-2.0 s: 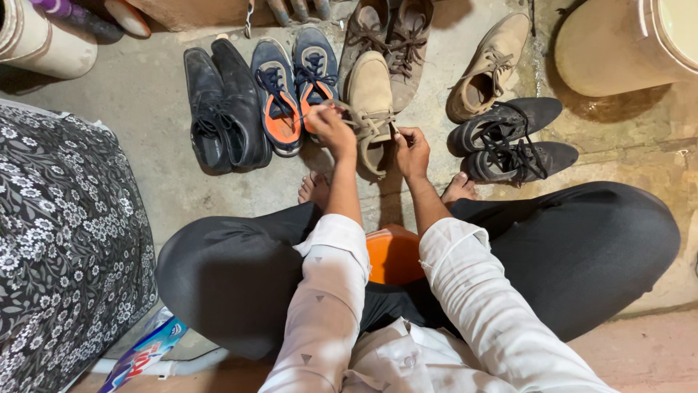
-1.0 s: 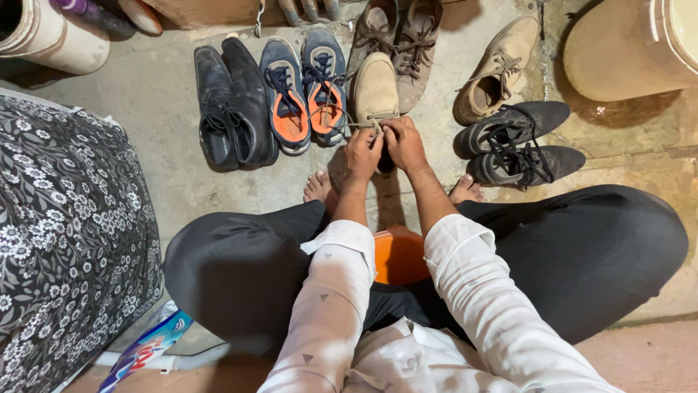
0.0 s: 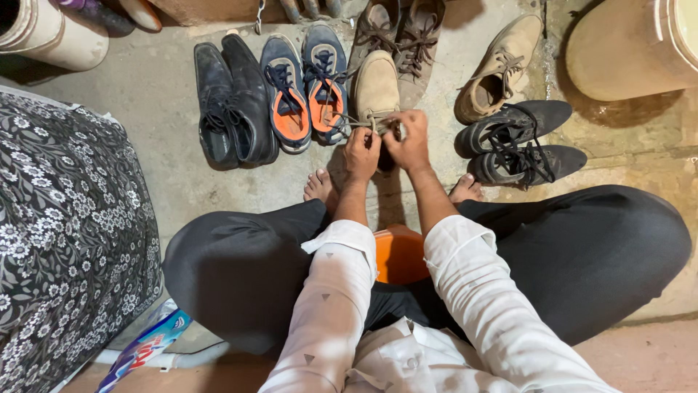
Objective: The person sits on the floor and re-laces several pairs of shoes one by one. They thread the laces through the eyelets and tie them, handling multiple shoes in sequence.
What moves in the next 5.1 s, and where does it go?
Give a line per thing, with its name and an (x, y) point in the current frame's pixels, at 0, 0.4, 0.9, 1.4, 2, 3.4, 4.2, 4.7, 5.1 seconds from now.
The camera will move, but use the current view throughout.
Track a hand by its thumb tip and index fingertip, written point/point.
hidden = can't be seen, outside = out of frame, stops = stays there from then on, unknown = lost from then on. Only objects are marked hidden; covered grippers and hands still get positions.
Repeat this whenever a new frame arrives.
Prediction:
tan shoelace: (382, 120) (385, 119) (421, 115) (385, 123) (383, 121) (395, 117) (402, 117) (421, 121) (423, 121)
left hand: (376, 133)/(371, 134) (375, 132)/(370, 133) (373, 133)/(368, 136) (381, 136)/(371, 127) (374, 134)/(371, 128) (370, 135)/(367, 128) (373, 135)/(369, 127) (376, 134)/(370, 130) (389, 125)/(386, 118)
right hand: (389, 132)/(390, 119) (386, 131)/(387, 129) (465, 113)/(462, 112) (382, 126)/(383, 122) (378, 128)/(380, 122) (406, 111)/(408, 109) (379, 131)/(379, 126) (443, 111)/(445, 110) (397, 137)/(403, 124)

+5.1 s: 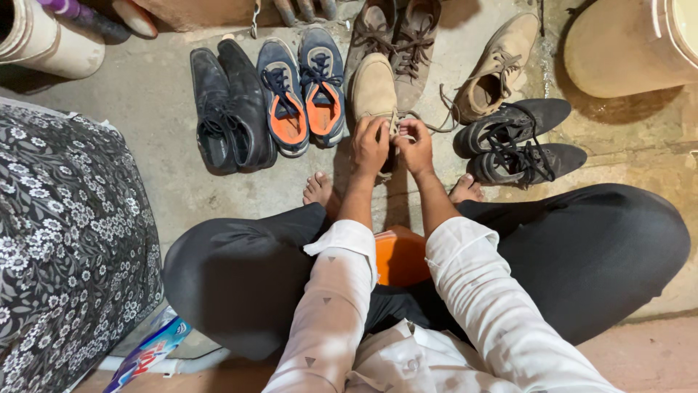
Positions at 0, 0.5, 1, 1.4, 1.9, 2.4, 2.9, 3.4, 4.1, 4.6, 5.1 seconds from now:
tan shoelace: (420, 122) (415, 121) (413, 118) (390, 118) (406, 116) (385, 118) (398, 115) (394, 114) (381, 117) (406, 116) (381, 114)
left hand: (386, 127)/(383, 119) (387, 126)/(391, 116) (391, 122)/(389, 122) (347, 119)/(339, 113) (395, 125)/(394, 123) (322, 113)/(319, 111) (376, 117)/(375, 103) (341, 102)/(318, 91) (372, 126)/(368, 127) stops
right hand: (395, 138)/(401, 126) (399, 132)/(399, 130) (405, 129)/(403, 128) (406, 129)/(405, 129) (403, 131)/(402, 130) (404, 130)/(403, 130) (396, 134)/(401, 130) (392, 129)/(400, 129) (376, 124)/(375, 114) (376, 123)/(377, 117) (391, 115)/(393, 105)

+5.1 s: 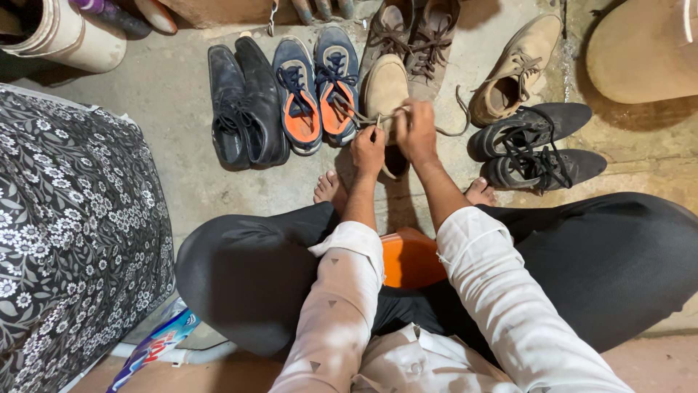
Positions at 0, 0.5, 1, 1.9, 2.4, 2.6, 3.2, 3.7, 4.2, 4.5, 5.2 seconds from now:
tan suede shoe: (386, 107) (388, 102) (387, 110) (386, 111) (385, 112) (394, 92) (387, 110) stops
tan shoelace: (393, 115) (398, 110) (405, 116) (415, 104) (404, 81) (418, 124) (400, 118) (396, 118) (421, 125) (411, 117) (430, 123)
left hand: (379, 129)/(377, 126) (380, 130)/(379, 129) (379, 129)/(377, 127) (380, 130)/(378, 130) (377, 132)/(376, 126) (382, 133)/(373, 128) (391, 128)/(381, 121) (411, 132)/(400, 135) stops
right hand: (402, 116)/(405, 106) (387, 126)/(388, 122) (423, 112)/(427, 105) (442, 91)/(440, 90) (417, 43)/(414, 45) (351, 86)/(350, 86) (429, 104)/(430, 108) (415, 114)/(414, 115) (473, 102)/(462, 107) (423, 112)/(422, 122) (463, 115)/(461, 119)

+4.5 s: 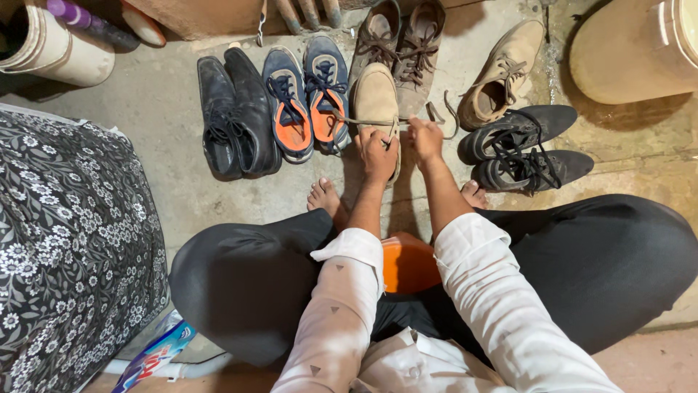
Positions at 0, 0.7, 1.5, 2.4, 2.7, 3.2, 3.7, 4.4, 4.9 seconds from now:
tan suede shoe: (376, 111) (377, 112) (376, 111) (375, 117) (375, 115) (375, 121) (377, 123) (371, 115) (434, 68)
tan suede shoe: (502, 75) (502, 75) (502, 75) (502, 75) (502, 75) (502, 75) (502, 75) (497, 78) (515, 57)
tan shoelace: (401, 122) (420, 127) (419, 114) (409, 106) (448, 95) (536, 150) (536, 175) (516, 137) (516, 137)
left hand: (395, 138)/(386, 141) (397, 139)/(387, 142) (398, 139)/(389, 142) (394, 135)/(384, 142) (394, 134)/(385, 139) (397, 136)/(388, 141) (399, 136)/(391, 141) (397, 128)/(390, 133) (443, 94)/(436, 92)
right hand: (413, 117)/(412, 127) (452, 119)/(450, 123) (399, 121)/(399, 123) (408, 57)/(410, 58) (498, 5)/(497, 14) (564, 95)/(565, 94) (576, 157)/(576, 153) (456, 122)/(476, 111) (479, 99)/(490, 104)

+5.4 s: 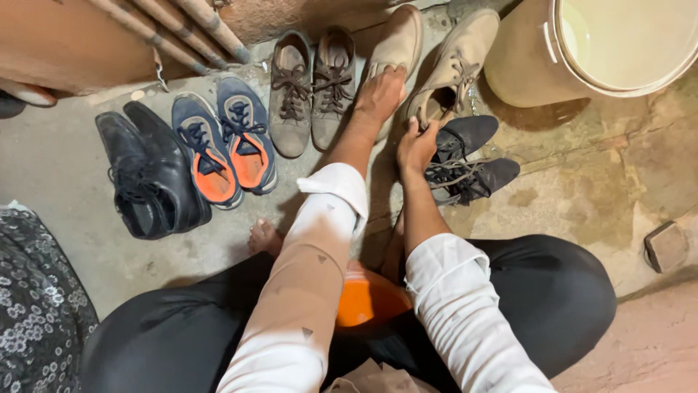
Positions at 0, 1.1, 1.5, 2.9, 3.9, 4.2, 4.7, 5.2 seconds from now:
tan suede shoe: (393, 60) (389, 75) stops
tan suede shoe: (454, 74) (332, 115) (305, 144) (306, 160) (310, 157) (306, 164) (306, 164) (305, 154)
tan shoelace: (464, 72) (464, 72) (326, 140) (338, 142) (322, 151) (331, 147) (325, 153) (334, 154)
left hand: (398, 82)/(399, 76) (316, 126)/(316, 120) (299, 154)/(297, 143) (309, 185)/(299, 175) (260, 130)/(271, 149) (306, 153)/(300, 133) (229, 125)/(216, 109) (317, 174)/(310, 174)
right hand: (416, 118)/(423, 121) (339, 189)/(344, 184) (322, 203)/(325, 196) (379, 113)/(375, 111) (327, 167)/(327, 165) (334, 155)/(329, 153) (382, 122)/(390, 106) (336, 172)/(339, 169)

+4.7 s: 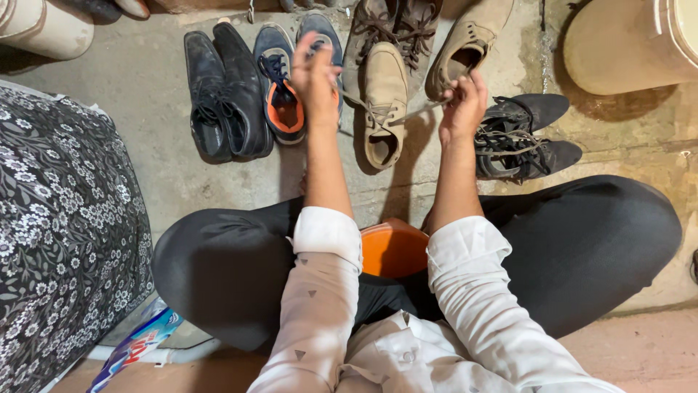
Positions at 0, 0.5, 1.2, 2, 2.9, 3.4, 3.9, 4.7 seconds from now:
tan suede shoe: (384, 106) (384, 96) stops
tan shoelace: (384, 116) (390, 120) (386, 119) (393, 116) (393, 113) (371, 108) (374, 111) (377, 113)
left hand: (327, 50)/(315, 35) (386, 122)/(379, 121) (380, 127)/(372, 122) (394, 123)/(391, 121) (393, 121)/(390, 122) (343, 91)/(338, 90) (342, 77)/(323, 64) (379, 127)/(366, 125)
right hand: (463, 81)/(471, 69) (401, 127)/(404, 125) (393, 129)/(397, 124) (401, 125)/(402, 123) (400, 125)/(401, 124) (398, 126)/(400, 126) (394, 126)/(397, 125) (383, 122)/(384, 117)

